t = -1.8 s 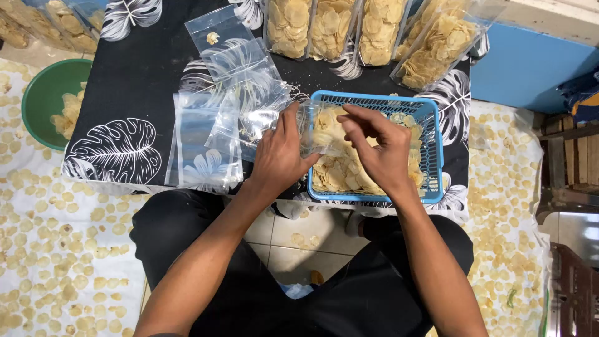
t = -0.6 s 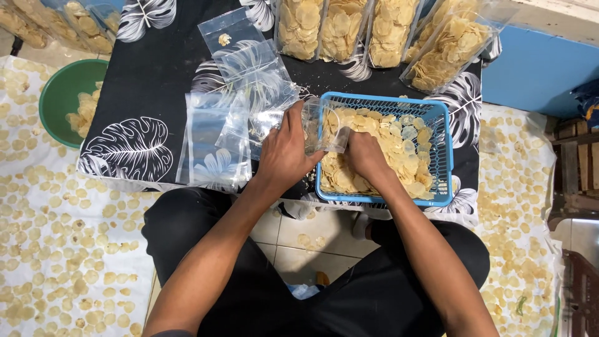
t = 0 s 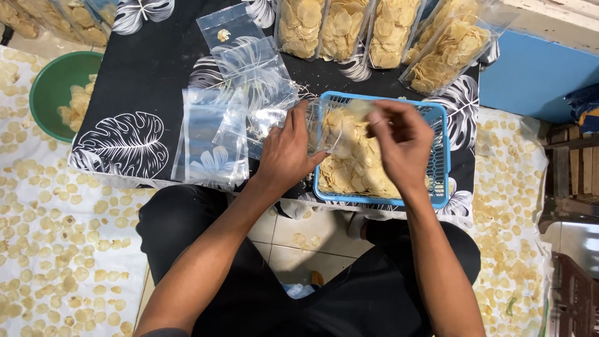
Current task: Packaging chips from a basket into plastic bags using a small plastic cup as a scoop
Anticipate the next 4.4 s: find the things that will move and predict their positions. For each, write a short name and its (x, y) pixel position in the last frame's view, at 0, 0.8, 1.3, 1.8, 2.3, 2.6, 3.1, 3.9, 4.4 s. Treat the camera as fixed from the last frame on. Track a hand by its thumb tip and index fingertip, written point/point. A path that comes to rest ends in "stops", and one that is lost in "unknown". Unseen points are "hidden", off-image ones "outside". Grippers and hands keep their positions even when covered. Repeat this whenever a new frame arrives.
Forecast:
clear plastic bag with a few chips: (316, 128) (316, 127) (316, 127) (318, 126) (315, 126) (317, 126) (316, 125) (319, 128) (309, 118)
left hand: (319, 150)/(305, 101) (318, 150)/(302, 102) (319, 151)/(303, 102) (318, 147)/(303, 100) (318, 150)/(303, 102) (319, 150)/(304, 102) (317, 150)/(303, 101) (321, 150)/(309, 101) (306, 135)/(293, 93)
right hand: (371, 114)/(376, 100) (389, 127)/(392, 84) (400, 109)/(387, 92) (344, 186)/(341, 163) (366, 148)/(363, 142) (360, 146)/(359, 131) (365, 137)/(363, 134) (366, 119)/(354, 108) (372, 175)/(374, 153)

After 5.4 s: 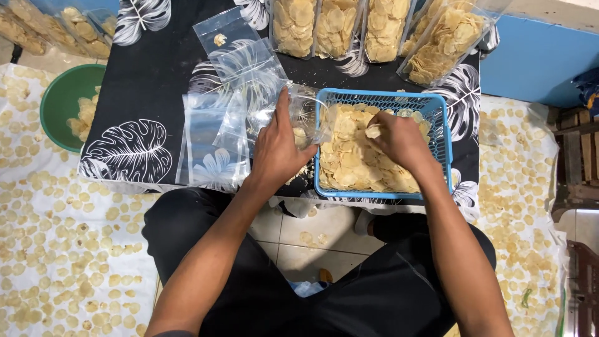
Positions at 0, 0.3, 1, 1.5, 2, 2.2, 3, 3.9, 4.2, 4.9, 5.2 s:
clear plastic bag with a few chips: (304, 119) (306, 124) (312, 126) (311, 125) (313, 126) (315, 126) (314, 130) (325, 125) (323, 116) (330, 123) (315, 125)
left hand: (308, 146)/(283, 89) (305, 151)/(289, 95) (311, 151)/(299, 101) (311, 150)/(297, 101) (310, 150)/(298, 101) (312, 152)/(300, 101) (312, 155)/(302, 103) (328, 146)/(312, 99) (327, 138)/(305, 91) (326, 139)/(310, 97) (320, 149)/(298, 99)
right hand: (375, 141)/(373, 126) (388, 136)/(375, 124) (360, 143)/(362, 132) (361, 137)/(363, 123) (381, 107)/(383, 98) (369, 115)/(371, 104) (357, 117)/(349, 106) (367, 156)/(366, 147) unknown

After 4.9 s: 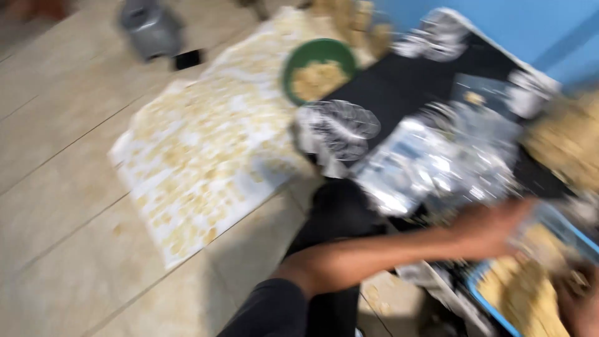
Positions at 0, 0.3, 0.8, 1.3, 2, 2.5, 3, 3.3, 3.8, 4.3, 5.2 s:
clear plastic bag with a few chips: (532, 239) (519, 230) (524, 232) (521, 195) (519, 206) (515, 211) (518, 222) (519, 225) (518, 224) (524, 196) (513, 211)
round yellow chip: hidden outside (573, 256) hidden hidden hidden hidden hidden hidden hidden hidden
round yellow chip: hidden hidden hidden hidden hidden hidden outside (568, 238) hidden hidden hidden
left hand: (511, 247)/(531, 203) (503, 252)/(524, 198) (521, 255)/(531, 201) (526, 213)/(511, 166) (507, 230)/(514, 174) (502, 235)/(514, 180) (499, 244)/(522, 189) (497, 245)/(528, 194) (498, 244)/(527, 191) (505, 219)/(515, 161) (496, 231)/(514, 176)
right hand: (556, 281)/(573, 265) outside (586, 261)/(587, 252) outside (532, 275)/(543, 257) (527, 274)/(531, 269) outside (567, 248)/(597, 230) outside (524, 304)/(547, 271) (562, 272)/(568, 257)

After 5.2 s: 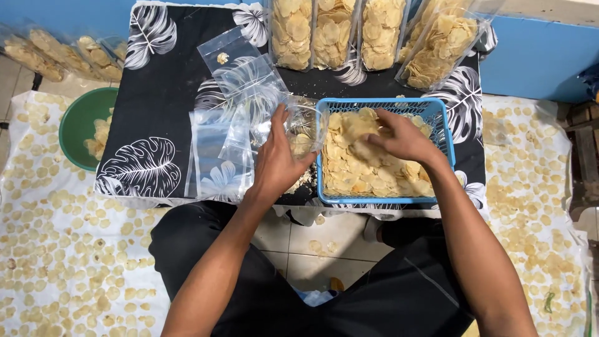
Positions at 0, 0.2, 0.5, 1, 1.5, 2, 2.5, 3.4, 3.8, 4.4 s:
clear plastic bag with a few chips: (301, 129) (302, 129) (302, 129) (304, 132) (306, 133) (310, 136) (308, 136) (309, 135) (311, 137) (305, 129)
round yellow chip: hidden hidden hidden hidden hidden hidden hidden (347, 119) (338, 132) hidden
left hand: (306, 153)/(278, 104) (304, 154)/(281, 104) (305, 154)/(284, 105) (306, 156)/(286, 108) (310, 157)/(287, 111) (315, 158)/(293, 110) stops
right hand: (367, 139)/(365, 124) (379, 130)/(365, 118) (371, 143)/(370, 134) (370, 142)/(365, 136) (372, 105)/(370, 97) (367, 110)/(362, 101) (359, 153)/(360, 140) (348, 121)/(351, 120) (347, 124)/(345, 123) (354, 137)/(354, 128)

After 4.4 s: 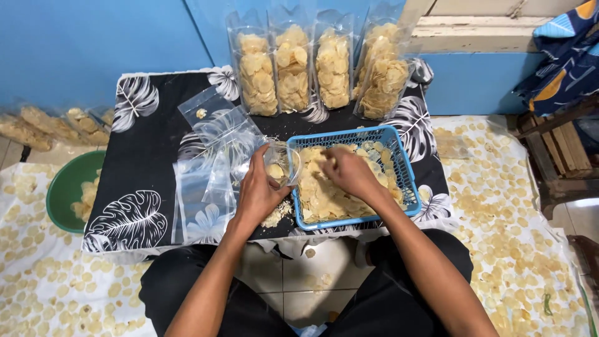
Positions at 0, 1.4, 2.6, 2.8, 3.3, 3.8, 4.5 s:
clear plastic bag with a few chips: (280, 165) (300, 169) (308, 163) (307, 160) (285, 158) (286, 165) (286, 164)
left hand: (285, 188)/(266, 146) (298, 191)/(291, 143) (307, 190)/(299, 139) (309, 186)/(297, 137) (293, 180)/(270, 133) (292, 184)/(273, 142) (289, 187)/(271, 141)
right hand: (325, 166)/(324, 158) (317, 197)/(320, 197) (326, 157)/(328, 159) (320, 159)/(323, 153) (360, 156)/(360, 152) (355, 163)/(352, 155) (340, 133)/(345, 134)

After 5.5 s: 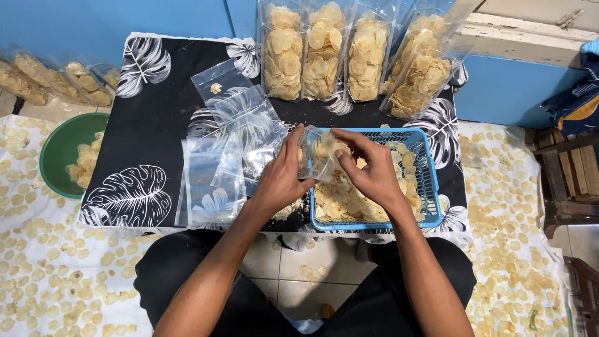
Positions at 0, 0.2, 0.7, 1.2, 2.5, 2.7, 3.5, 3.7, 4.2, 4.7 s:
clear plastic bag with a few chips: (314, 154) (315, 154) (307, 154) (308, 153) (291, 135) (287, 138) (296, 141) (296, 141) (297, 146) (302, 148)
round yellow chip: (338, 150) (336, 149) (363, 145) hidden hidden hidden hidden hidden hidden hidden
left hand: (306, 176)/(299, 125) (307, 177)/(299, 125) (307, 175)/(296, 123) (306, 177)/(296, 126) (299, 155)/(261, 110) (298, 159)/(257, 112) (302, 165)/(271, 115) (303, 164)/(273, 115) (303, 172)/(275, 119) (305, 173)/(283, 121)
right hand: (339, 153)/(334, 132) (335, 153)/(333, 129) (362, 145)/(360, 136) (349, 168)/(346, 161) (367, 175)/(370, 157) (382, 199)/(392, 157) (379, 166)/(377, 150) (372, 167)/(371, 148) (376, 162)/(368, 149) (352, 167)/(358, 159)

